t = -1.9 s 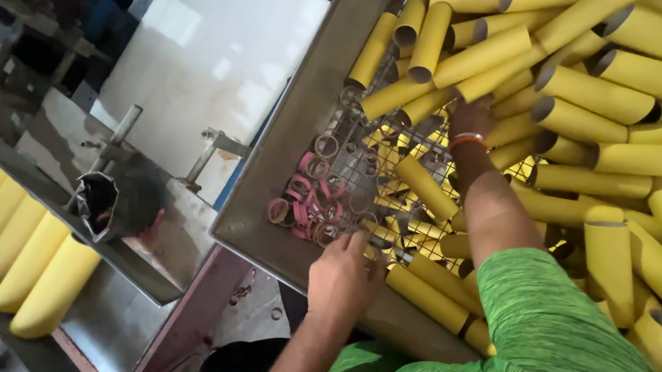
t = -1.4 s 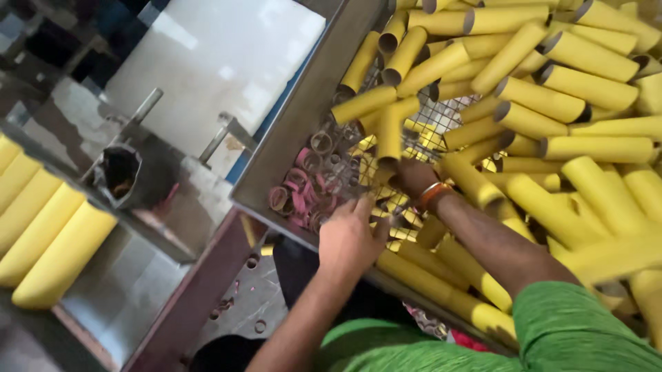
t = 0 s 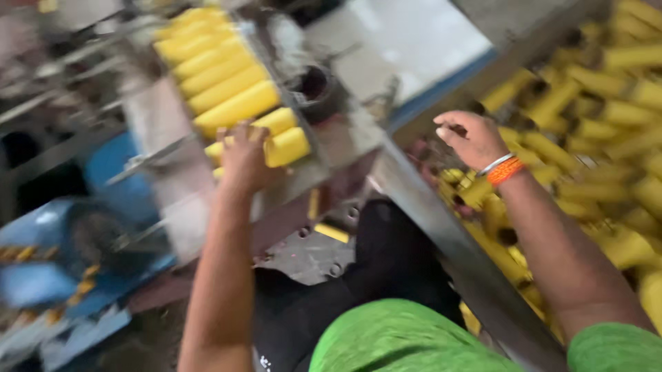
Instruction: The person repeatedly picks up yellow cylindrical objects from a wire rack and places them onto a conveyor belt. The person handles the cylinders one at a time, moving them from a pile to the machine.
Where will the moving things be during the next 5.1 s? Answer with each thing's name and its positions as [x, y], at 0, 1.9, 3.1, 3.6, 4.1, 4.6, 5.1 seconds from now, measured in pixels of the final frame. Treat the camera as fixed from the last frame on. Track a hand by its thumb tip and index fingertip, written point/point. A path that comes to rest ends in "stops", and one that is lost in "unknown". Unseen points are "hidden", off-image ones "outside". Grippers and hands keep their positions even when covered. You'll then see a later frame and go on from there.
yellow cardboard tube: [259, 130] [226, 74] [226, 74] [226, 74] [226, 74] hidden hidden
yellow cardboard tube: [271, 153] [231, 93] [231, 93] [231, 93] [231, 93] [231, 93] hidden
yellow cardboard tube: hidden [501, 135] [501, 135] [501, 135] [500, 133] [499, 105] [253, 151]
yellow cardboard tube: hidden hidden [485, 162] [485, 162] [467, 160] [510, 145] [270, 170]
left hand: [292, 169]/[271, 128] [475, 185]/[471, 158] [409, 162]/[398, 112] [469, 172]/[459, 149] [474, 167]/[463, 149] [465, 195]/[445, 119] [282, 191]/[257, 155]
right hand: [441, 134]/[440, 123] [492, 214]/[478, 211] [540, 170]/[540, 164] [486, 175]/[495, 153] [487, 168]/[477, 139] [563, 105]/[554, 82] [295, 132]/[288, 126]

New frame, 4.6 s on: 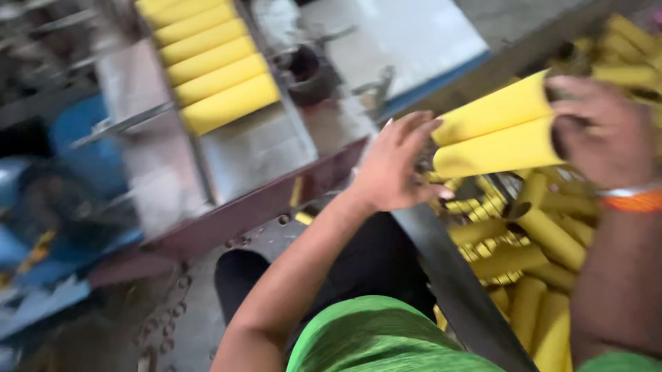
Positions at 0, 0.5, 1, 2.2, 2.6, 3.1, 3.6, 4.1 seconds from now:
yellow cardboard tube: [491, 109] [242, 129] [226, 89] stops
yellow cardboard tube: [496, 148] [257, 150] [235, 112] stops
yellow cardboard tube: hidden hidden hidden hidden [423, 106] [247, 141] [224, 102] [224, 102]
yellow cardboard tube: hidden hidden hidden hidden [441, 148] [259, 166] [236, 125] [236, 125]
left hand: [447, 196]/[437, 117] [266, 173]/[245, 133] [345, 164]/[337, 117] [483, 204]/[484, 160] [433, 185]/[419, 127] [271, 185]/[251, 143] [450, 213]/[446, 178] [474, 205]/[458, 180]
right hand: [554, 118]/[549, 93] [286, 114]/[280, 108] [518, 200]/[521, 194] [495, 161]/[492, 162] [473, 121]/[467, 111] [326, 114]/[318, 106] [460, 234]/[467, 228] [538, 161]/[582, 153]

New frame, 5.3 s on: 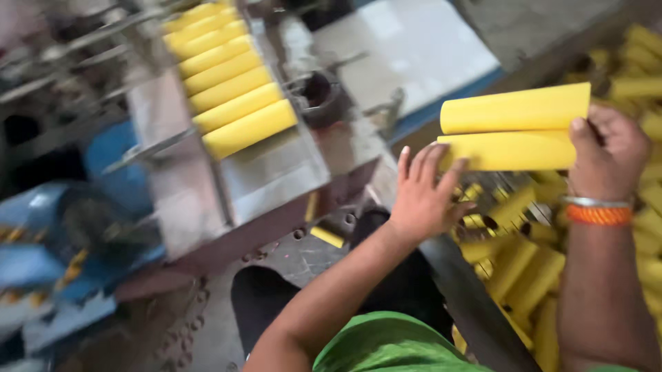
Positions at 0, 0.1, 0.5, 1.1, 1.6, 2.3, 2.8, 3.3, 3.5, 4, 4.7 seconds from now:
yellow cardboard tube: [515, 109] [446, 104] [252, 148] [227, 123] [227, 123] [227, 123] [227, 123] [227, 123] [227, 123] [227, 123] hidden
yellow cardboard tube: [507, 151] [446, 147] [261, 176] [237, 143] [237, 143] [237, 143] [237, 143] [237, 143] [237, 143] [237, 143] hidden
yellow cardboard tube: hidden hidden hidden hidden [618, 230] [481, 152] [261, 168] [239, 152] [238, 151] [214, 126] [214, 126]
yellow cardboard tube: hidden hidden hidden hidden [621, 257] [494, 195] [335, 67] [286, 75] [287, 72] [264, 144] [222, 144]
left hand: [470, 203]/[464, 155] [436, 186]/[428, 146] [279, 176]/[260, 150] [402, 189]/[394, 151] [477, 230]/[469, 199] [447, 202]/[435, 146] [260, 191]/[246, 157] [262, 182]/[236, 157] [261, 181]/[236, 159] [270, 184]/[234, 155] [406, 205]/[407, 167]
right hand: [574, 126]/[578, 115] [508, 109]/[514, 98] [277, 132]/[278, 120] [468, 227]/[470, 222] [655, 248]/outside [543, 165]/[551, 139] [374, 25]/[352, 16] [260, 59]/[245, 60] [260, 54]/[245, 54] [279, 112]/[256, 103] [442, 253]/[451, 217]

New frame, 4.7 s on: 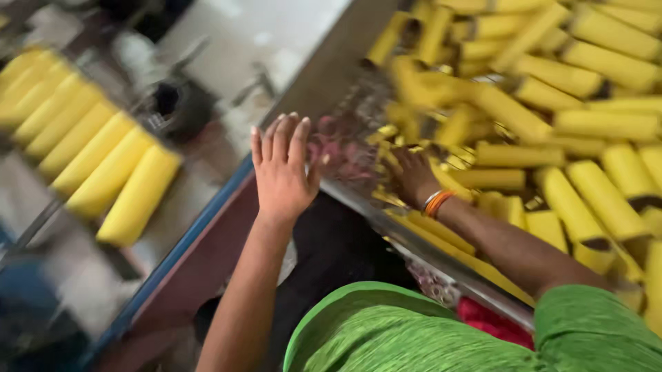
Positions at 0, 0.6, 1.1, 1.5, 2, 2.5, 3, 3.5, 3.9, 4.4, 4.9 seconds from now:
yellow cardboard tube: hidden [418, 96] [418, 96] [323, 101] [157, 185] [102, 158] stops
yellow cardboard tube: hidden [397, 157] [408, 135] [353, 120] [198, 171] [174, 194] [120, 175] stops
yellow cardboard tube: hidden [356, 82] [356, 82] [356, 82] [356, 82] [356, 82] [356, 82] [356, 82] [352, 73] [309, 67] [144, 205]
yellow cardboard tube: hidden [383, 80] [383, 80] [383, 80] [383, 80] [383, 80] [383, 80] [383, 80] [375, 84] [336, 107] [163, 223]
left hand: [322, 158]/[303, 121] [360, 155]/[350, 115] [364, 151]/[352, 113] [311, 170]/[273, 112] [140, 205]/[117, 181] [194, 202]/[151, 174] [333, 138]/[325, 121] [338, 128]/[319, 125] [338, 124]/[323, 118] [322, 149]/[256, 90] [192, 232]/[132, 187]
right hand: [387, 188]/[381, 153] [409, 171]/[415, 136] [411, 133]/[422, 108] [351, 125]/[358, 42] [176, 165]/[182, 119] [283, 119]/[284, 97] [380, 154]/[384, 128] [368, 103]/[364, 83] [348, 102]/[349, 99] [371, 59]/[361, 53] [197, 145]/[183, 144]

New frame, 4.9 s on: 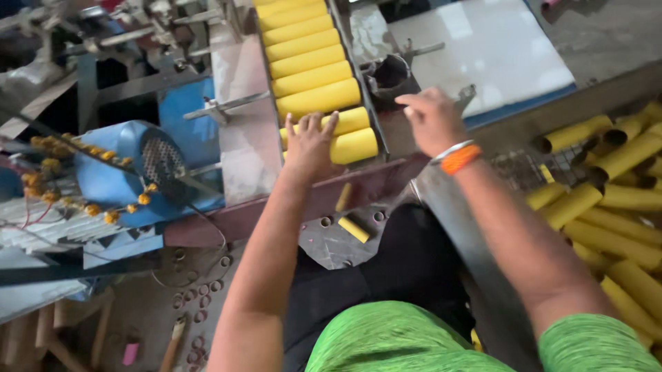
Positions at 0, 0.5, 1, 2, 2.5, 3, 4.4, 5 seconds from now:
yellow cardboard tube: [329, 127] [317, 79] [317, 79] [317, 79] [317, 79] [317, 79] hidden hidden
yellow cardboard tube: [336, 149] [323, 101] [323, 101] [323, 101] [323, 101] [323, 101] hidden hidden
yellow cardboard tube: hidden [526, 185] [526, 185] [537, 171] [432, 110] [338, 118] [316, 80] [316, 80]
yellow cardboard tube: hidden [555, 193] [555, 193] [540, 199] [460, 150] [388, 142] [324, 100] [324, 100]
yellow cardboard tube: hidden hidden hidden hidden hidden hidden [572, 180] [612, 160]
yellow cardboard tube: hidden hidden hidden hidden hidden hidden [535, 188] [596, 191]
left hand: [343, 170]/[335, 108] [510, 182]/[520, 125] [533, 178]/[529, 149] [534, 181]/[529, 153] [426, 145]/[418, 93] [355, 133]/[343, 103] [541, 189]/[531, 171] [561, 214]/[567, 145]
right hand: [408, 108]/[399, 100] [551, 218]/[585, 196] [529, 210]/[523, 188] [575, 180]/[564, 174] [506, 129]/[503, 119] [421, 124]/[412, 114] [559, 211]/[562, 201] [655, 191]/[656, 176]

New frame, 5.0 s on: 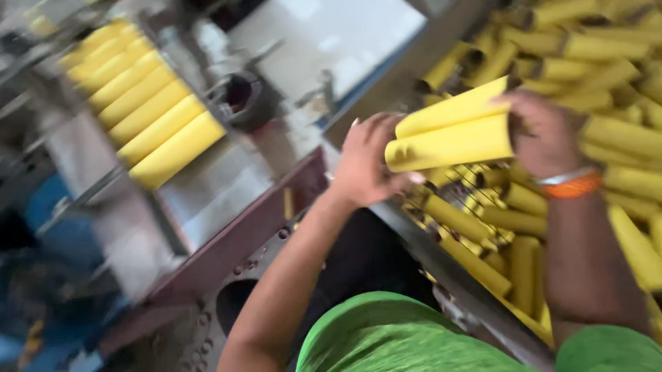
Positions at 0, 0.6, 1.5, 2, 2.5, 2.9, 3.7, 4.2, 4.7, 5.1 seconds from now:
yellow cardboard tube: [453, 107] [198, 171] [160, 142] [160, 142] [160, 142] [160, 142] [160, 142] hidden hidden hidden
yellow cardboard tube: [450, 144] [219, 190] [173, 164] [173, 164] [173, 164] [173, 164] [173, 164] hidden hidden hidden
yellow cardboard tube: hidden [463, 117] [463, 117] [454, 115] [260, 33] [207, 68] [190, 153] [175, 154] stops
yellow cardboard tube: hidden [443, 170] [443, 170] [447, 135] [258, 125] [222, 130] [207, 189] [188, 177] stops
left hand: [425, 181]/[405, 113] [239, 209]/[193, 150] [414, 163]/[396, 153] [413, 158]/[397, 147] [369, 212]/[362, 195] [320, 243]/[314, 224] [296, 230]/[279, 208] [341, 205]/[335, 186] [408, 175]/[393, 161] [419, 183]/[398, 170]
right hand: [500, 122]/[494, 109] [257, 144]/[247, 144] [449, 151]/[449, 138] [477, 118]/[491, 101] [317, 18]/outside [210, 54]/[177, 38] [209, 135]/[205, 115] [444, 141]/[464, 127] [466, 172]/[480, 157] [451, 169]/[460, 160]

